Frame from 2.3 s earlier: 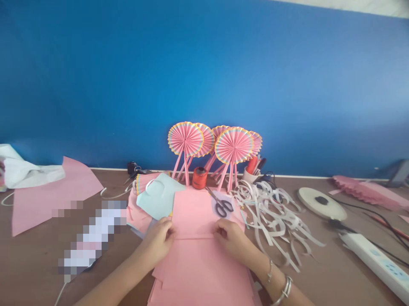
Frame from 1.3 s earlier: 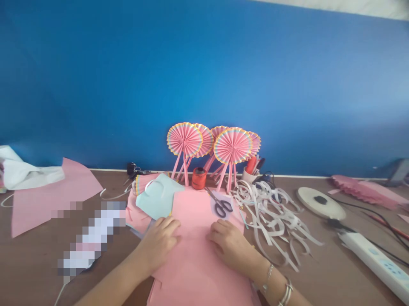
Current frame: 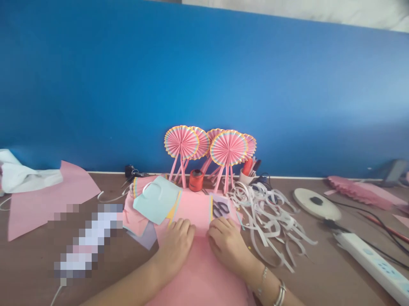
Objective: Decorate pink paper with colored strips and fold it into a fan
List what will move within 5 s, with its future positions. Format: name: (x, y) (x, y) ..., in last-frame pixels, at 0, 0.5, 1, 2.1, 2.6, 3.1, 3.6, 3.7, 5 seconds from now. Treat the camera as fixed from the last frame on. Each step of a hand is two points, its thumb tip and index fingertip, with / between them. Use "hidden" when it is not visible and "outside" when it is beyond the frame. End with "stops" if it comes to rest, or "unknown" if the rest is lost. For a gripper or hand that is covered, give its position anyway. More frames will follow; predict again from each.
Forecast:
left hand: (186, 235)/(191, 235) (175, 241)/(179, 251) (174, 234)/(179, 240) (177, 237)/(191, 235) (165, 234)/(166, 245) unknown
right hand: (213, 234)/(209, 240) (217, 239)/(213, 248) (217, 235)/(214, 240) (216, 237)/(204, 233) (218, 243)/(209, 247) (208, 244)/(195, 241) (203, 250)/(193, 245) (204, 246)/(194, 244) (218, 233)/(217, 239)

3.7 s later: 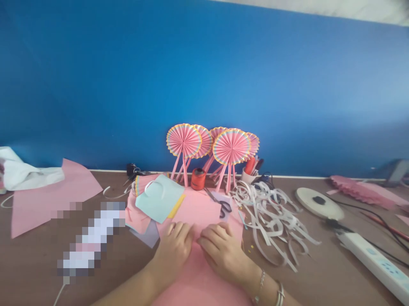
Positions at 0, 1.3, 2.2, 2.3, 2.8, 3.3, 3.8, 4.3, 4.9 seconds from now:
left hand: (187, 236)/(195, 228) (182, 234)/(186, 239) (181, 234)/(188, 237) (181, 235)/(195, 235) (167, 231)/(177, 241) unknown
right hand: (207, 245)/(198, 243) (220, 232)/(219, 238) (220, 232)/(214, 232) (219, 232)/(210, 231) (220, 241)/(207, 242) (212, 240)/(201, 237) (212, 239)/(205, 235) (220, 241)/(215, 246) (218, 232)/(214, 237)

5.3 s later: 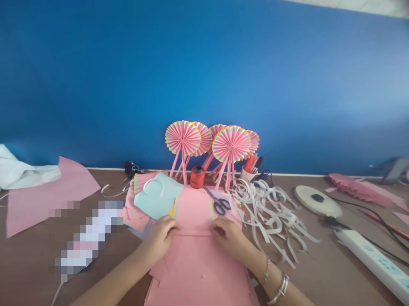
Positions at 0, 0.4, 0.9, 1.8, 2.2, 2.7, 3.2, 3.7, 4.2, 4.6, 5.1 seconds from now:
left hand: (175, 228)/(180, 232) (173, 230)/(182, 233) (171, 232)/(178, 238) (185, 220)/(195, 211) (185, 236)/(192, 233) (176, 236)/(181, 241) (175, 230)/(181, 234) (174, 232)/(179, 236) (176, 238)/(196, 235) (160, 234)/(173, 241) (192, 227)/(194, 229)
right hand: (218, 232)/(214, 236) (218, 232)/(211, 233) (219, 241)/(207, 242) (216, 240)/(208, 237) (212, 237)/(209, 241) (220, 240)/(211, 238) (214, 230)/(211, 235) (216, 232)/(212, 235) (213, 235)/(200, 233) (218, 241)/(203, 240) (211, 235)/(201, 230)

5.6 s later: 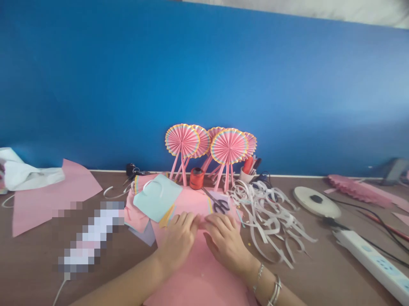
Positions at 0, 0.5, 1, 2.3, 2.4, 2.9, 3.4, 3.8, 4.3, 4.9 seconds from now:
pink paper with colored edge strips: (192, 212) (193, 223) (192, 222) (192, 221) (192, 222) (192, 222) (191, 205) (197, 205) (193, 224) (193, 224)
left hand: (191, 226)/(199, 219) (177, 236)/(181, 243) (175, 231)/(180, 234) (174, 229)/(184, 230) (176, 232)/(190, 229) (162, 227)/(175, 230) (199, 226)/(204, 223) (189, 216)/(196, 209) (181, 238)/(184, 243) (178, 229)/(185, 232)
right hand: (210, 232)/(203, 228) (215, 237)/(211, 244) (218, 232)/(214, 237) (217, 230)/(210, 231) (215, 232)/(203, 229) (220, 237)/(206, 236) (211, 234)/(203, 230) (218, 231)/(211, 225) (212, 239)/(207, 243) (216, 231)/(211, 235)

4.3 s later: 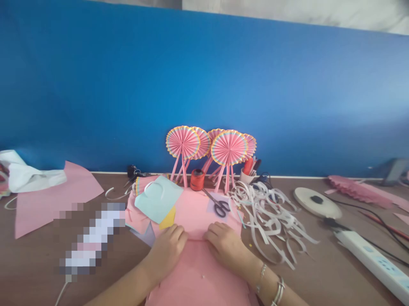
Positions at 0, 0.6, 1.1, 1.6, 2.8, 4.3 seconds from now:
pink paper with colored edge strips: (194, 225) (194, 225) (194, 225) (194, 225) (193, 210) (193, 225)
left hand: (182, 239)/(185, 244) (179, 230)/(186, 233) (178, 228)/(184, 233) (178, 228)/(185, 233) (175, 226)/(181, 231) (176, 232)/(185, 234)
right hand: (213, 240)/(208, 244) (217, 232)/(212, 236) (217, 231)/(213, 235) (217, 232)/(212, 233) (217, 229)/(208, 228) (216, 231)/(212, 236)

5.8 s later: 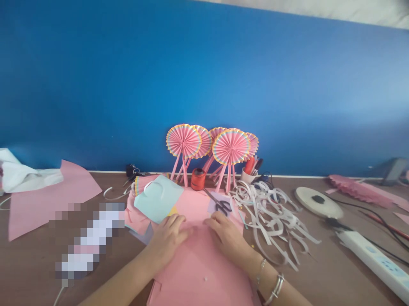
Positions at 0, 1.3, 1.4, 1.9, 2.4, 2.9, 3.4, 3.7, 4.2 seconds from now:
pink paper with colored edge strips: (194, 225) (183, 204) (190, 219) (195, 230) stops
left hand: (180, 232)/(194, 229) (177, 222)/(184, 220) (178, 224)/(186, 216) (183, 240)/(185, 245) (181, 238)/(186, 243) (181, 232)/(188, 237) (182, 229)/(187, 234) (182, 230)/(186, 235) (182, 234)/(195, 231)
right hand: (216, 231)/(205, 227) (210, 242)/(201, 237) (212, 240)/(204, 234) (211, 239)/(205, 242) (219, 237)/(217, 245) (218, 232)/(213, 237) (219, 233)/(214, 236) (219, 232)/(216, 237) (218, 232)/(212, 232)

